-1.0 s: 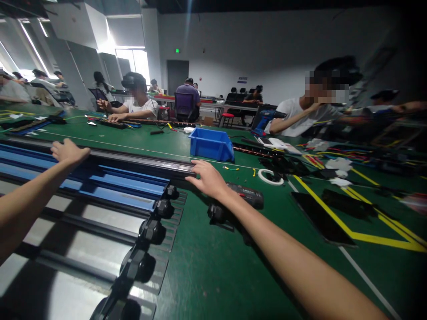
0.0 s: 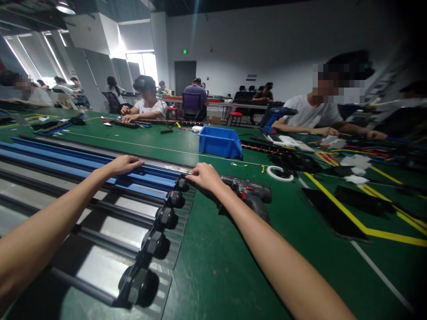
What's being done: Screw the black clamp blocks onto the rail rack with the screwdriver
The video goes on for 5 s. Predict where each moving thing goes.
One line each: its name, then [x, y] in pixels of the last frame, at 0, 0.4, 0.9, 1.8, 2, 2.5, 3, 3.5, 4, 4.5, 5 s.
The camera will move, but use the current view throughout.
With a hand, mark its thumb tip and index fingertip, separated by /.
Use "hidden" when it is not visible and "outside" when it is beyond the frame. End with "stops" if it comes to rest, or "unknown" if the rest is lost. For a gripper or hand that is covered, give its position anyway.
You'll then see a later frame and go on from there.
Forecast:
long silver and black rail: [112, 156] [111, 155] [109, 157] [108, 156] [108, 155] [104, 156] [100, 154] [99, 154] [93, 157] [88, 160] [85, 163]
blue and silver rail rack with black clamps: [90, 209] [90, 209] [90, 209] [90, 209] [90, 209] [90, 209] [75, 203] [73, 205] [61, 214] [48, 221] [36, 232]
left hand: [144, 164]/[141, 166] [142, 163]/[139, 167] [140, 163]/[136, 165] [140, 163]/[133, 166] [140, 162]/[134, 166] [139, 163]/[133, 167] [139, 162]/[132, 167] [138, 164]/[132, 169] [135, 166]/[128, 172] [132, 168]/[124, 174] [130, 170]/[122, 176]
right hand: [187, 177]/[193, 178] [187, 176]/[193, 182] [192, 180]/[193, 184] [191, 180]/[191, 184] [196, 166]/[195, 170] outside/[89, 276] outside/[98, 281] outside/[93, 290] outside/[78, 315] outside outside

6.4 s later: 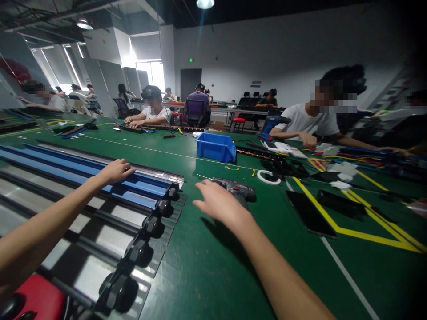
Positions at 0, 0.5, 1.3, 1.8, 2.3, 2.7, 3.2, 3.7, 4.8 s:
black clamp block: [208, 196] [202, 190] [181, 185] stops
black and red cordless screwdriver: [238, 193] [238, 193] [238, 193] [238, 193] [238, 196] [249, 221] [247, 228] stops
left hand: [136, 171]/[132, 172] [156, 176]/[151, 181] stops
right hand: [195, 203]/[194, 192] [201, 195]/[199, 182] [189, 196]/[184, 182] [197, 185]/[193, 175] [238, 180]/[239, 185] [254, 198]/[251, 206] [230, 180]/[231, 178] [219, 174]/[219, 176] [204, 187]/[204, 188]

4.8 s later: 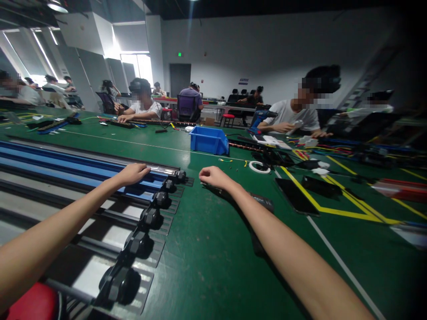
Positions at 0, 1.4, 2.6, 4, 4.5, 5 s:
black and red cordless screwdriver: [257, 212] [257, 212] [257, 212] [256, 211] [264, 205] [277, 208]
right hand: [201, 178]/[200, 179] [196, 177]/[200, 185] [198, 176]/[201, 182] [245, 213]/[258, 225] [255, 208]/[264, 221] [271, 206]/[256, 202]

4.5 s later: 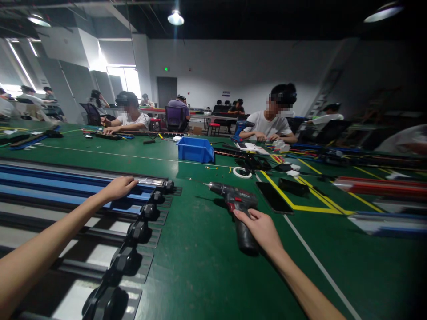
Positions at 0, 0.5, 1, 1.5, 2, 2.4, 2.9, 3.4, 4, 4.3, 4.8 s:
black and red cordless screwdriver: [241, 208] [245, 210] [232, 197] [216, 187] [214, 189] stops
left hand: [138, 182]/[133, 188] [138, 181]/[133, 188] [139, 181]/[133, 188] [148, 177]/[147, 179] [167, 188]/[165, 183] [166, 187]/[163, 187] [165, 188]/[161, 190] stops
right hand: [236, 212]/[245, 223] [247, 208]/[236, 206] [230, 193]/[222, 195] [213, 183]/[210, 187] [209, 186]/[207, 190] [209, 186]/[207, 190] [207, 187]/[205, 191] [205, 188]/[205, 192] [204, 188]/[201, 191] [204, 187]/[203, 190] [208, 189]/[206, 191]

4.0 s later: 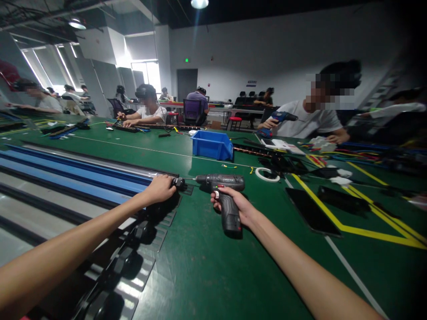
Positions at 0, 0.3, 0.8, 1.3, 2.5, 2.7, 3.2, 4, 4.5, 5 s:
black clamp block: [179, 183] [180, 183] [181, 184] [176, 185] [177, 187] [176, 187] [171, 199] stops
black and red cordless screwdriver: [226, 193] [227, 193] [229, 196] [288, 213] [285, 212] [285, 212] [261, 223] [250, 227] stops
left hand: [174, 186]/[171, 186] [175, 185]/[171, 187] [175, 186]/[170, 188] [175, 186]/[170, 187] [175, 187]/[170, 188] [177, 187]/[170, 188] [183, 183]/[184, 175] [185, 194]/[189, 190] [184, 192]/[188, 192] [183, 194]/[187, 194]
right hand: [218, 190]/[214, 194] [218, 189]/[217, 192] [222, 192]/[220, 194] [280, 203]/[276, 201] [278, 203]/[274, 202] [278, 205]/[275, 205] [261, 214]/[252, 217] [248, 220]/[240, 228] stops

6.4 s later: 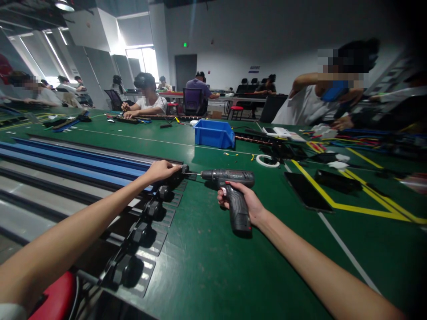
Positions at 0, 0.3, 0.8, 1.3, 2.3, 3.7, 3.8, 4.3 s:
left hand: [181, 166]/[171, 175] [182, 167]/[170, 176] [182, 167]/[169, 176] [182, 167]/[170, 176] [182, 167]/[170, 176] [163, 161]/[158, 169] stops
right hand: [228, 183]/[224, 189] [227, 183]/[223, 188] [224, 184]/[222, 189] [222, 184]/[221, 189] [221, 184]/[219, 189] [235, 178]/[229, 179] stops

